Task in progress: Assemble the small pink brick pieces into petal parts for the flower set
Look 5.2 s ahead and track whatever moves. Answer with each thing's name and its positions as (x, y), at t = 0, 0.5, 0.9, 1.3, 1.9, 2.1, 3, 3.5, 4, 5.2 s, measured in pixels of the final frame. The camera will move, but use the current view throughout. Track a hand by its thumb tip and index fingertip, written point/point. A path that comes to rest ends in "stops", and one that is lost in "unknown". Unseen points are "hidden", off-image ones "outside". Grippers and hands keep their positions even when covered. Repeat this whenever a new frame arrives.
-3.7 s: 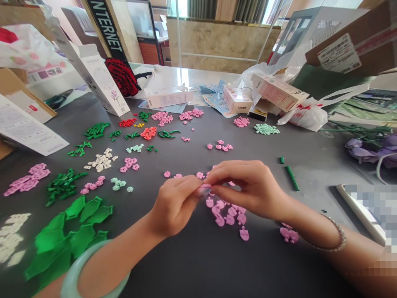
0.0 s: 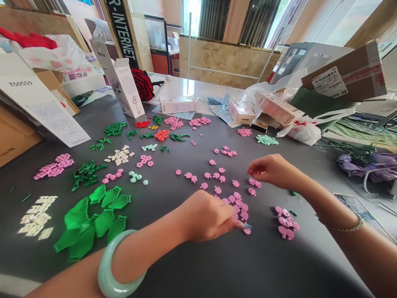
pink petal brick piece: (252, 181) (252, 179) (247, 181) (243, 180) (233, 184) (230, 185) (227, 181) (228, 184) (228, 185) (228, 189)
left hand: (245, 226)/(220, 224) (244, 223)/(219, 223) (239, 213)/(218, 219) (240, 213)/(218, 219) (236, 200)/(225, 201) (231, 190)/(224, 202) (225, 180)/(220, 198) (226, 184)/(221, 200) (226, 182)/(221, 198) (229, 185)/(221, 203)
right hand: (255, 175)/(249, 177) (257, 180)/(248, 183) (251, 181)/(247, 184) (247, 180)/(239, 183) (232, 185)/(231, 184) (229, 187)/(229, 187) (230, 186)/(233, 184) (229, 185)/(231, 183) (229, 185)/(229, 189) (233, 190)/(230, 197)

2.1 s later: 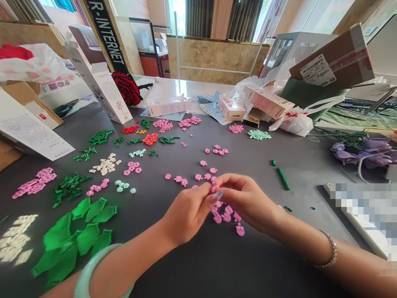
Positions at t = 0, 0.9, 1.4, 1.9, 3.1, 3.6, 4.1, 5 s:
left hand: (217, 194)/(213, 207) (211, 183)/(208, 202) (214, 187)/(209, 205) (213, 185)/(209, 203) (216, 188)/(209, 208) (220, 186)/(210, 208) (220, 187)/(209, 205) (214, 184)/(207, 204)
right hand: (214, 191)/(216, 191) (216, 190)/(220, 187) (215, 188)/(218, 186) (216, 188)/(216, 192) (220, 193)/(217, 201) (221, 194)/(217, 202) (219, 193)/(216, 202) (220, 193)/(220, 196)

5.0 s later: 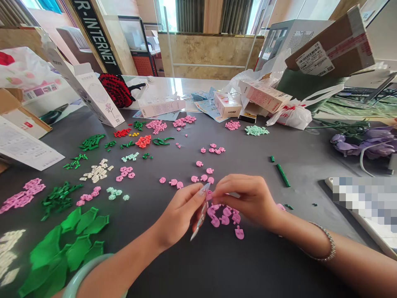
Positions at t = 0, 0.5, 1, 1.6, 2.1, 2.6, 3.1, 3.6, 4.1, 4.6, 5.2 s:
pink petal brick piece: (209, 195) (209, 195) (209, 197) (209, 197) (210, 202) (211, 202) (211, 209) (212, 213) (211, 210) (211, 206) hidden
left hand: (209, 189)/(202, 210) (208, 189)/(199, 210) (208, 188)/(199, 211) (209, 189)/(199, 212) (211, 190)/(202, 214) (214, 194)/(200, 216) (214, 198)/(201, 219) (215, 199)/(208, 222) (214, 198)/(203, 220) (213, 198)/(201, 220) (202, 192)/(190, 215)
right hand: (214, 198)/(215, 201) (213, 195)/(214, 197) (213, 194)/(209, 196) (216, 194)/(212, 199) (214, 198)/(217, 204) (211, 208)/(213, 205) (210, 218)/(213, 222) (207, 219)/(215, 226) (209, 220)/(215, 224) (208, 216)/(217, 220) (182, 144)/(178, 139)

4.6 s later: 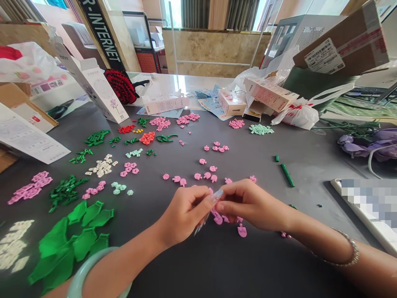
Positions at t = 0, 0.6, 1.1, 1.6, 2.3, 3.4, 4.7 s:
pink petal brick piece: hidden (245, 190) (245, 190) (245, 190) (245, 190) (237, 195) (201, 185)
left hand: (217, 195)/(205, 217) (206, 189)/(194, 211) (215, 211)/(203, 228) (203, 201)/(199, 211) (205, 192)/(192, 202) (206, 186)/(191, 197) (198, 175)/(199, 201)
right hand: (212, 213)/(220, 216) (185, 141)/(181, 136) (177, 145)/(180, 144) (203, 139)/(200, 141) (259, 183)/(259, 186) (243, 198)/(241, 204) (205, 189)/(204, 192)

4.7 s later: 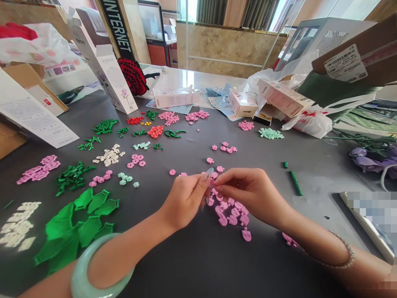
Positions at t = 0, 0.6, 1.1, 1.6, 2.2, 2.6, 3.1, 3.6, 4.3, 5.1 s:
pink petal brick piece: (212, 184) (213, 184) (213, 183) (214, 186) (216, 187) (218, 192) (218, 189) (214, 182) (216, 186) (217, 189)
left hand: (210, 174)/(208, 200) (212, 175)/(209, 202) (213, 177)/(209, 205) (215, 178)/(212, 205) (219, 187)/(211, 208) (226, 201)/(210, 206) (220, 191)/(211, 206) (210, 175)/(206, 203) (213, 179)/(208, 206) (218, 183)/(210, 209)
right hand: (216, 189)/(214, 191) (218, 187)/(215, 188) (218, 186)/(215, 187) (217, 185)/(215, 188) (217, 188)/(219, 192) (220, 191)/(220, 196) (220, 190)/(221, 192) (219, 192)/(219, 190) (218, 197)/(227, 187) (215, 196)/(221, 186)

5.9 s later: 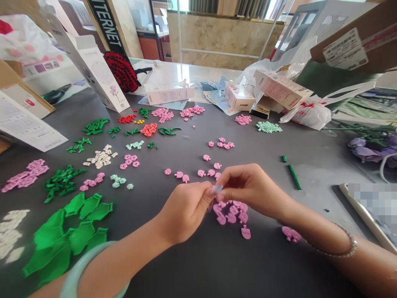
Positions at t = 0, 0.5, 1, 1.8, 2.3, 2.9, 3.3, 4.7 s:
left hand: (215, 187)/(207, 212) (216, 208)/(204, 221) (206, 215)/(205, 220) (225, 215)/(205, 217) (225, 216)/(203, 218) (222, 218)/(203, 219) (221, 214)/(201, 221) (224, 204)/(199, 212)
right hand: (213, 201)/(218, 197) (194, 128)/(193, 127) (190, 125)/(188, 126) (160, 118)/(163, 119) (157, 124)/(159, 119) (158, 128)/(159, 122) (159, 129)/(158, 123) (241, 148)/(238, 152)

